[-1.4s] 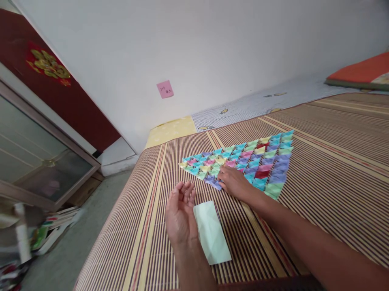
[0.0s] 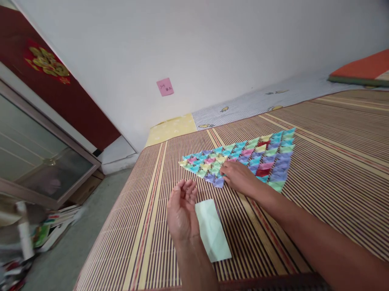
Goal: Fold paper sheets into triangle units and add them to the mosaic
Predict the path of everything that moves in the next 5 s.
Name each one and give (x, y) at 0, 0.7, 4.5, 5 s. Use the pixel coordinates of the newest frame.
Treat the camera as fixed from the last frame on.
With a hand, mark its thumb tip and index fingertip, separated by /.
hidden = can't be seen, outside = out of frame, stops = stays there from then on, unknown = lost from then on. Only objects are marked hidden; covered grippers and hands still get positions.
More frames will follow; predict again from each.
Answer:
light green paper sheet: (213, 230) (213, 230) (193, 231) (195, 227)
right hand: (224, 176)/(223, 177) (218, 182)/(219, 178) (194, 233)/(192, 221) (192, 233)/(192, 220)

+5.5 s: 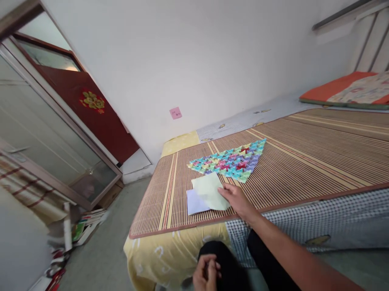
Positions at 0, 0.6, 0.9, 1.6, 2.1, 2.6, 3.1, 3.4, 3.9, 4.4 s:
light green paper sheet: (210, 192) (239, 237) (230, 230) (236, 238) (245, 247) (241, 244) (248, 248) stops
left hand: (210, 255)/(216, 257) (220, 233)/(219, 227) (226, 241)/(217, 225) (237, 237)/(229, 229) (242, 233)/(229, 222) (239, 232)/(232, 227) (245, 235)/(227, 219) (248, 233)/(224, 215) (248, 232)/(224, 214) (238, 229)/(237, 226)
right hand: (214, 186)/(214, 193) (245, 215)/(244, 215) (247, 212)/(243, 212) (242, 223)/(244, 225) (248, 227)/(255, 229) (253, 229)/(259, 236) (254, 226)/(268, 240) (256, 227)/(269, 242) (256, 225)/(264, 227) (254, 220)/(262, 237)

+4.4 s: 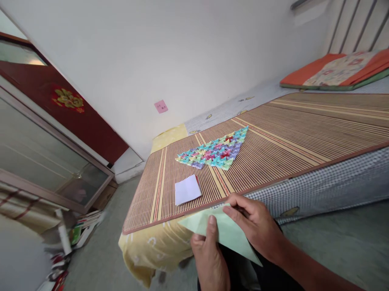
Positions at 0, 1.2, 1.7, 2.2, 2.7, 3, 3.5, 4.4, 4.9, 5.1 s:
light green paper sheet: (221, 228) (205, 218) (212, 219) (210, 214) (210, 215) (210, 214) (211, 216) (217, 221) stops
left hand: (211, 215)/(214, 212) (206, 212)/(202, 210) (206, 209)/(199, 197) (218, 213)/(210, 203) (217, 212)/(214, 209) (219, 212)/(211, 205) (221, 213)/(214, 206) (231, 217)/(221, 211) (227, 217)/(222, 214) (228, 216)/(222, 213)
right hand: (224, 205)/(232, 219) (221, 237)/(227, 245) (237, 223)/(222, 220) (229, 214)/(242, 224) (226, 206)/(241, 218) (226, 209)/(243, 218) (226, 209)/(239, 218) (228, 208)/(245, 219) (235, 208)/(234, 206) (235, 211)/(234, 212)

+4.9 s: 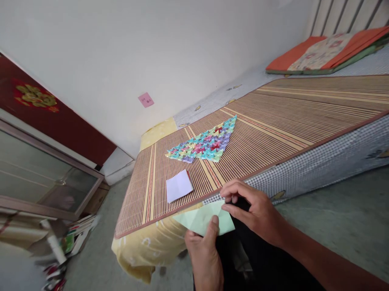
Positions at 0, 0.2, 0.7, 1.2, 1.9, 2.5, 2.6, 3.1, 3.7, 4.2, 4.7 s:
light green paper sheet: (206, 218) (206, 219) (207, 219) (208, 220) (210, 220) (209, 219) (208, 219) (209, 219) (212, 223) (213, 222) (204, 217)
left hand: (217, 213)/(212, 209) (218, 212)/(212, 209) (219, 213)/(213, 209) (221, 214)/(212, 208) (220, 213)/(214, 208) (220, 213)/(214, 207) (221, 214)/(214, 206) (220, 213)/(212, 206) (221, 217)/(212, 203) (225, 217)/(217, 205) (217, 214)/(216, 221)
right hand: (225, 203)/(223, 201) (225, 206)/(224, 207) (224, 210)/(228, 210) (224, 206)/(229, 208) (225, 206)/(228, 201) (223, 208)/(221, 200) (220, 211)/(228, 211) (222, 204)/(241, 216) (224, 207)/(242, 217) (225, 200)/(244, 213) (219, 228)/(229, 242)

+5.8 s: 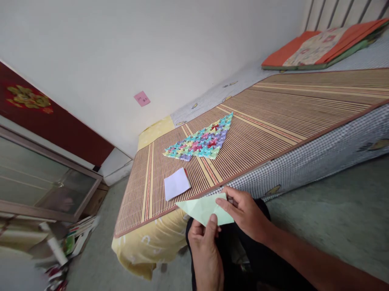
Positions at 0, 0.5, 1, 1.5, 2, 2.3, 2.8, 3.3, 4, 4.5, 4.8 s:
light green paper sheet: (208, 209) (205, 209) (209, 203) (230, 214) (234, 216) (227, 209) (208, 203) (212, 205) (215, 215) (216, 217) (217, 218)
left hand: (214, 212)/(211, 209) (214, 213)/(213, 218) (211, 212)/(208, 215) (226, 218)/(230, 226) (228, 218)/(230, 229) (222, 216)/(226, 223) (200, 217)/(201, 210) (207, 219)/(190, 206) (217, 211)/(215, 201) (219, 211)/(218, 202) (219, 212)/(219, 204)
right hand: (216, 199)/(221, 206) (221, 202)/(225, 206) (221, 198)/(227, 204) (217, 204)/(221, 209) (220, 194)/(225, 202) (223, 202)/(221, 196) (217, 203)/(225, 213) (217, 201)/(227, 205) (220, 202)/(228, 212) (220, 203)/(229, 212) (218, 203)/(220, 198)

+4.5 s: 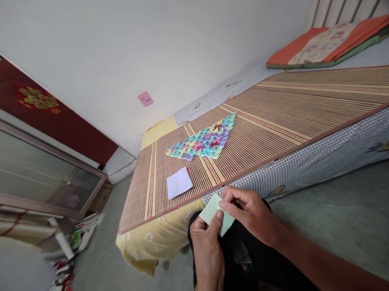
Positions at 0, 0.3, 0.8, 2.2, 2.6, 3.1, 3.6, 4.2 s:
light green paper sheet: (218, 215) (219, 216) (221, 218) (220, 220) (223, 223) (231, 230) (209, 216) (215, 218)
left hand: (221, 209)/(220, 201) (221, 210)/(221, 203) (225, 211)/(225, 207) (217, 211)/(215, 221) (221, 213)/(217, 225) (228, 216)/(226, 227) (207, 207)/(206, 210) (212, 211)/(212, 216)
right hand: (222, 201)/(230, 211) (220, 202)/(222, 197) (218, 200)/(230, 214) (220, 201)/(228, 212) (217, 207)/(222, 216) (217, 206)/(225, 216) (219, 230)/(228, 234) (217, 227)/(224, 229)

